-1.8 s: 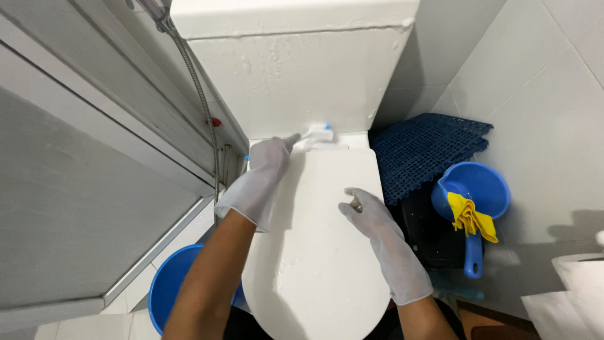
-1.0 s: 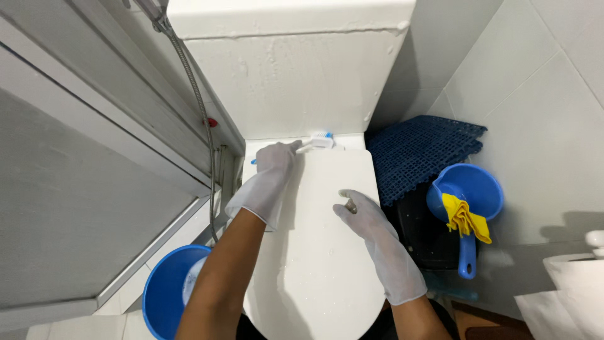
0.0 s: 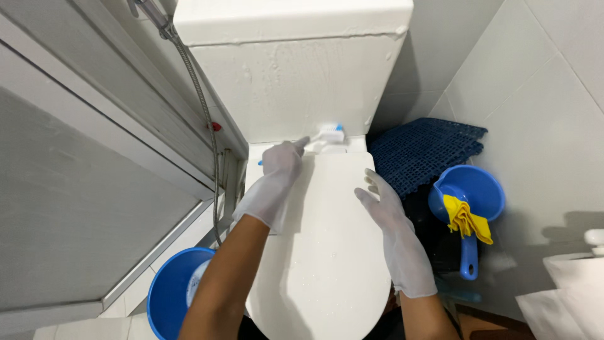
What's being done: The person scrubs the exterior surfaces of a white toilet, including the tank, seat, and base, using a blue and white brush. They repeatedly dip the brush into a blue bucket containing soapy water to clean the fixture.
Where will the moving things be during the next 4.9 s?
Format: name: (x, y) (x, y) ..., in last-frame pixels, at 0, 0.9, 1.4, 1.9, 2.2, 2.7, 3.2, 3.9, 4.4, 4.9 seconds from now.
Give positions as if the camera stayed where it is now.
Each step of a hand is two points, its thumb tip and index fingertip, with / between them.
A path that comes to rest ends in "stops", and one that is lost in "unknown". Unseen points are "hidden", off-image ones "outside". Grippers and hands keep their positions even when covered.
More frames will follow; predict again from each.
blue and white scrub brush: (309, 144) (320, 142) (334, 99) (335, 128) (360, 66) (344, 144) (359, 68) (332, 114) (265, 145) (368, 79)
left hand: (300, 150)/(295, 156) (318, 144)/(309, 154) (320, 118)/(327, 104) (328, 136)/(324, 140) (343, 92)/(350, 72) (334, 145)/(337, 149) (341, 95)/(349, 75) (317, 122)/(316, 125) (270, 178)/(257, 150) (334, 116)/(354, 96)
right hand: (355, 190)/(368, 172) (347, 205)/(354, 186) stops

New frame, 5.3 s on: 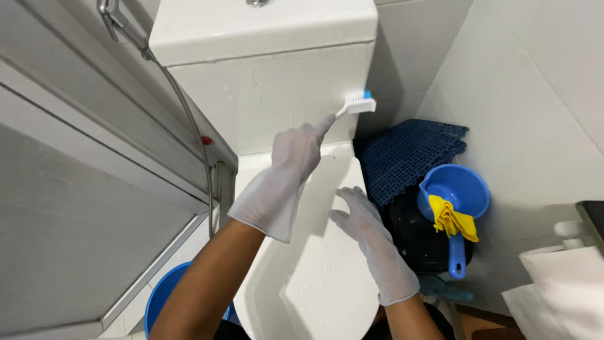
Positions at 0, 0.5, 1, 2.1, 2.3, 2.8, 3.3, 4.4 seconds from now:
blue and white scrub brush: (338, 114) (334, 123) (324, 145) (308, 106) (294, 80) (293, 158) (257, 90) (252, 144)
left hand: (315, 136)/(332, 116) (310, 146)/(329, 128) (319, 150)/(313, 157) (296, 128)/(290, 132) (284, 110)/(285, 101) (283, 168)/(281, 164) (248, 125)/(250, 104) (240, 159)/(245, 147)

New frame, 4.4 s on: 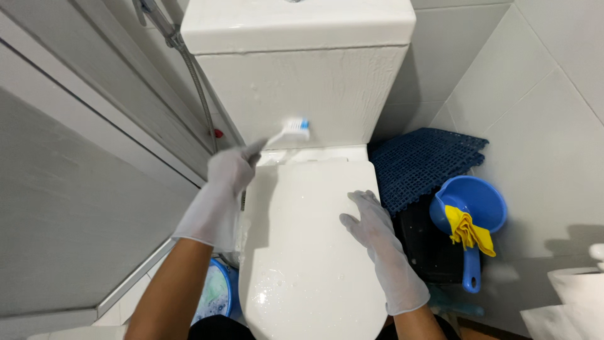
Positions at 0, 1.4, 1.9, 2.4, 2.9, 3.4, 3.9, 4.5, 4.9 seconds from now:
blue and white scrub brush: (270, 141) (242, 144) (223, 121) (227, 148) (217, 126) (229, 158) (231, 137) (186, 99) (197, 106)
left hand: (256, 155)/(262, 144) (230, 161)/(230, 154) (212, 140)/(216, 119) (213, 165)/(213, 158) (204, 148)/(206, 134) (218, 166)/(219, 158) (221, 152)/(223, 141) (179, 121)/(180, 103) (205, 134)/(200, 114)

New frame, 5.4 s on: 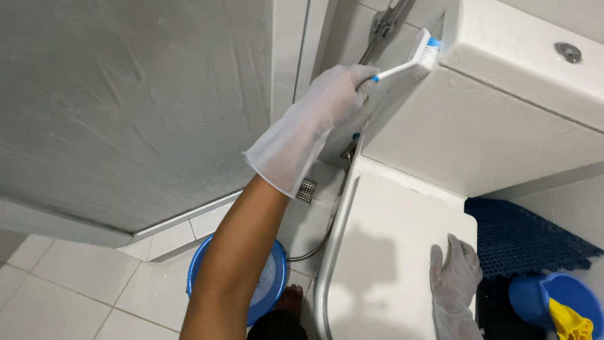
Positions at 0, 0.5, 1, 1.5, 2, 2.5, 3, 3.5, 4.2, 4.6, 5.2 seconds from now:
blue and white scrub brush: (392, 72) (368, 110) (367, 119) (370, 116) (351, 148) (411, 44) (345, 149) (401, 42) (397, 41) (340, 168) (226, 257)
left hand: (369, 84)/(380, 82) (356, 117)/(357, 121) (352, 126)/(355, 129) (355, 128)/(359, 128) (344, 152)/(342, 157) (388, 58)/(394, 65) (339, 150)/(337, 155) (382, 50)/(389, 57) (377, 58)/(373, 62) (334, 171)/(328, 173) (222, 271)/(218, 260)

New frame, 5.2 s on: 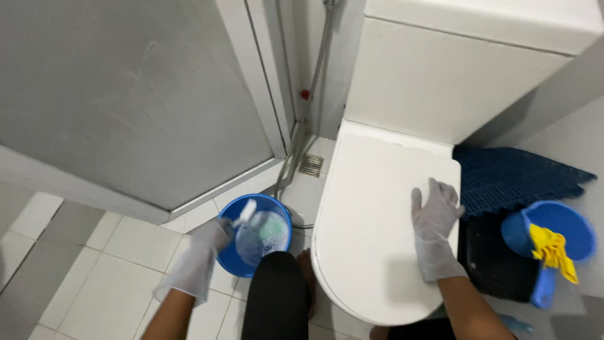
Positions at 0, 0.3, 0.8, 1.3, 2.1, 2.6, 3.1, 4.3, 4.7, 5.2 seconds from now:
blue and white scrub brush: (237, 222) (243, 230) (239, 231) (283, 190) (410, 194) (377, 149) (360, 209) (349, 246) (379, 150) (359, 269)
left hand: (233, 232)/(231, 226) (242, 246)/(241, 241) (237, 245)/(238, 239) (284, 220)/(281, 196) (375, 243)/(382, 225) (355, 225)/(359, 210) (313, 173)/(311, 163) (316, 172)/(317, 163) (319, 177)/(322, 166) (319, 179)/(321, 165)
right hand: (414, 191)/(429, 181) (415, 194)/(431, 184) (415, 193)/(430, 183) (396, 229)/(402, 214) (416, 198)/(414, 189) (392, 153)/(380, 147) (376, 213)/(366, 208) (368, 247)/(371, 252) (386, 154)/(386, 158) (373, 277)/(371, 275)

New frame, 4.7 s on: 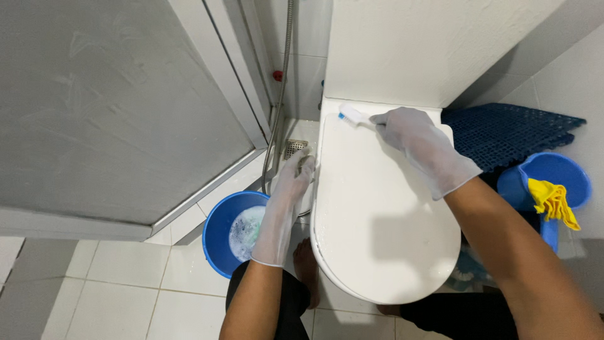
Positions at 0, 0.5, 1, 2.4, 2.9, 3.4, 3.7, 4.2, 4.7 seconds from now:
blue and white scrub brush: (370, 124) (367, 254) (383, 124) (389, 137) (384, 280) (404, 135) (400, 153) (376, 228) (349, 231)
left hand: (310, 163)/(311, 150) (311, 165)/(310, 149) (316, 167)/(314, 152) (318, 169)/(317, 153) (318, 168)/(320, 154) (320, 172)/(322, 157) (320, 170)/(322, 155) (396, 263)/(371, 220) (354, 247)/(339, 217)
right hand: (379, 127)/(378, 131) (385, 261)/(381, 258) (385, 131)/(392, 138) (387, 140)/(394, 149) (404, 285)/(391, 279) (418, 144)/(418, 155) (411, 160)/(413, 162) (395, 249)/(384, 228) (381, 278)/(365, 253)

